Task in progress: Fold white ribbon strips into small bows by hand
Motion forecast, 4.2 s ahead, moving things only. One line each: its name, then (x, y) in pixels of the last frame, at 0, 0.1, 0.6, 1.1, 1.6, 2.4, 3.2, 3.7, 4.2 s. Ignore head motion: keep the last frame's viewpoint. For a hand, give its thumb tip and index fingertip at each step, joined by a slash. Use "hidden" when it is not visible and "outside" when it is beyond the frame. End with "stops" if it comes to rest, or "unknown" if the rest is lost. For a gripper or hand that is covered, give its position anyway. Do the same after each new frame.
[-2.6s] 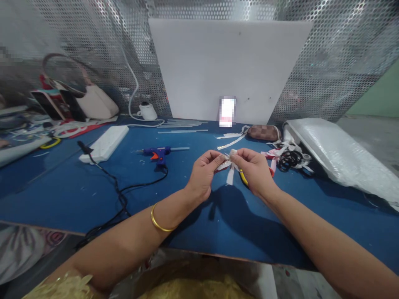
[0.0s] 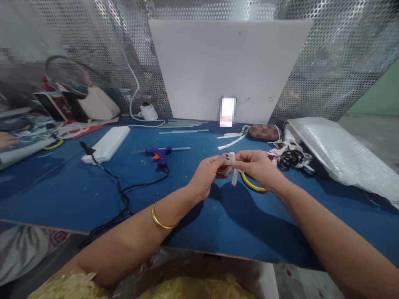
white ribbon bow: (231, 162) (233, 163) (232, 164) (234, 167) (231, 172) (231, 161) (224, 165) (228, 159) (231, 157)
left hand: (232, 157)/(233, 164) (236, 159)/(232, 162) (231, 156)/(230, 161) (236, 162)/(231, 172) (239, 169)/(235, 175) (230, 157)/(231, 165) (230, 158)/(226, 166) (229, 156)/(229, 160) (232, 161)/(228, 165)
right hand: (230, 163)/(236, 168) (230, 165)/(234, 167) (237, 162)/(240, 164) (239, 165)/(242, 168) (237, 164)/(233, 166) (231, 159)/(237, 165) (231, 171)/(229, 177) (223, 170)/(225, 172) (225, 166)/(229, 174)

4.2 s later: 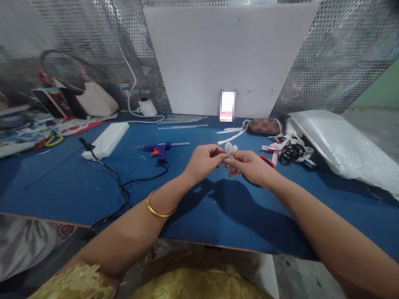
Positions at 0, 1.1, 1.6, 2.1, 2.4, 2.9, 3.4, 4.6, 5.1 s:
white ribbon bow: (230, 151) (232, 154) (236, 152) (238, 153) (241, 150) (233, 156) (232, 154) (230, 156) (229, 159)
left hand: (231, 155)/(227, 159) (223, 142)/(225, 153) (232, 157)/(231, 159) (234, 157)/(228, 161) (236, 156)/(230, 149) (231, 152)/(230, 158) (230, 149)/(228, 156) (228, 148)/(227, 155) (227, 153)/(223, 162)
right hand: (223, 160)/(228, 168) (231, 152)/(232, 154) (233, 150)/(235, 153) (234, 148)/(239, 152) (237, 145)/(241, 151) (233, 148)/(235, 156) (232, 148)/(231, 155) (226, 156)/(223, 161) (225, 166)/(229, 167)

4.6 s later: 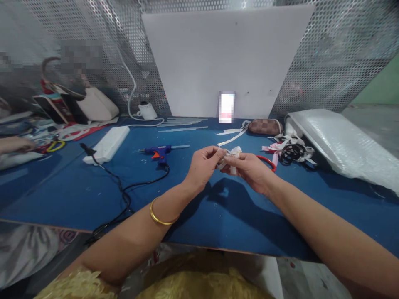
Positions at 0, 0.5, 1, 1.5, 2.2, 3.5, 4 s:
white ribbon bow: (230, 158) (230, 161) (232, 155) (228, 155) (223, 158) (224, 163) (228, 147)
left hand: (228, 150)/(227, 157) (227, 155)/(223, 164) (230, 153)/(230, 156) (228, 157)/(226, 159) (229, 159)/(222, 163) (227, 160)/(224, 164) (226, 141)/(230, 152)
right hand: (226, 158)/(224, 163) (226, 168)/(230, 168) (228, 163)/(228, 166) (223, 163)/(226, 174) (224, 170)/(224, 176) (229, 172)/(227, 174) (231, 153)/(233, 167)

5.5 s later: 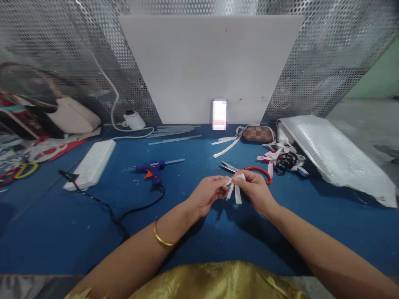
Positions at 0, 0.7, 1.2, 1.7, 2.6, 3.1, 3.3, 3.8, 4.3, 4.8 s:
white ribbon bow: (234, 184) (233, 182) (230, 182) (230, 186) (228, 189) (233, 187) (234, 186) (229, 181) (233, 181) (227, 177)
left hand: (230, 176)/(230, 184) (226, 170)/(229, 179) (232, 179)/(230, 185) (235, 181)/(233, 188) (238, 191)/(231, 195) (237, 187)/(235, 190) (237, 187)/(236, 189) (236, 183)/(235, 188) (237, 186)/(237, 192) (230, 178)/(230, 181)

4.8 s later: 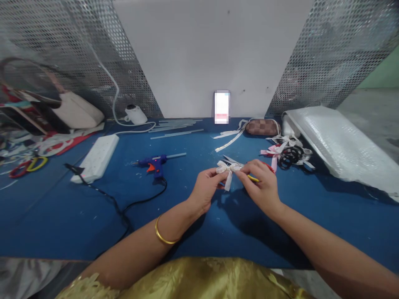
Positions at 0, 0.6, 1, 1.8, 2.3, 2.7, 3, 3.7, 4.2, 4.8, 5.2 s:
white ribbon bow: (228, 171) (224, 173) (225, 177) (225, 175) (228, 179) (232, 178) (233, 177) (233, 176) (233, 176) (231, 178) (230, 179)
left hand: (231, 172)/(232, 174) (231, 175)/(228, 179) (232, 180)/(229, 180) (232, 179)/(229, 178) (236, 180)/(231, 187) (235, 179)/(236, 182) (231, 177)/(231, 185) (234, 178)/(234, 183) (231, 178)/(235, 182) (228, 177)/(235, 173) (234, 180)/(238, 180)
right hand: (239, 173)/(239, 177) (231, 183)/(232, 190) (229, 190)/(226, 194) (229, 188)/(227, 194) (233, 178)/(229, 170) (233, 178)/(236, 183) (232, 177)/(237, 182) (233, 175)/(237, 180) stops

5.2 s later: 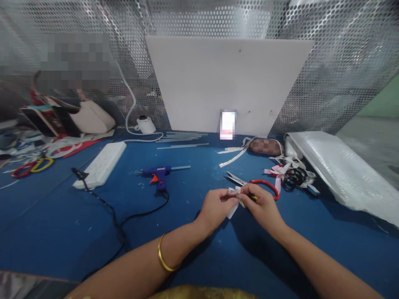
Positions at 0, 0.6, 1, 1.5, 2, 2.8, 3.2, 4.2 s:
left hand: (240, 199)/(243, 200) (246, 195)/(243, 201) (243, 195)/(241, 204) (240, 194)/(239, 203) (238, 191)/(241, 200) (238, 197)/(230, 202) (238, 193)/(235, 198) (233, 187)/(232, 193)
right hand: (239, 195)/(241, 198) (240, 195)/(241, 199) (240, 195)/(241, 198) (240, 196)/(241, 202) (237, 198)/(237, 202) (241, 204)/(237, 207) (241, 198)/(239, 201) (239, 191)/(234, 192)

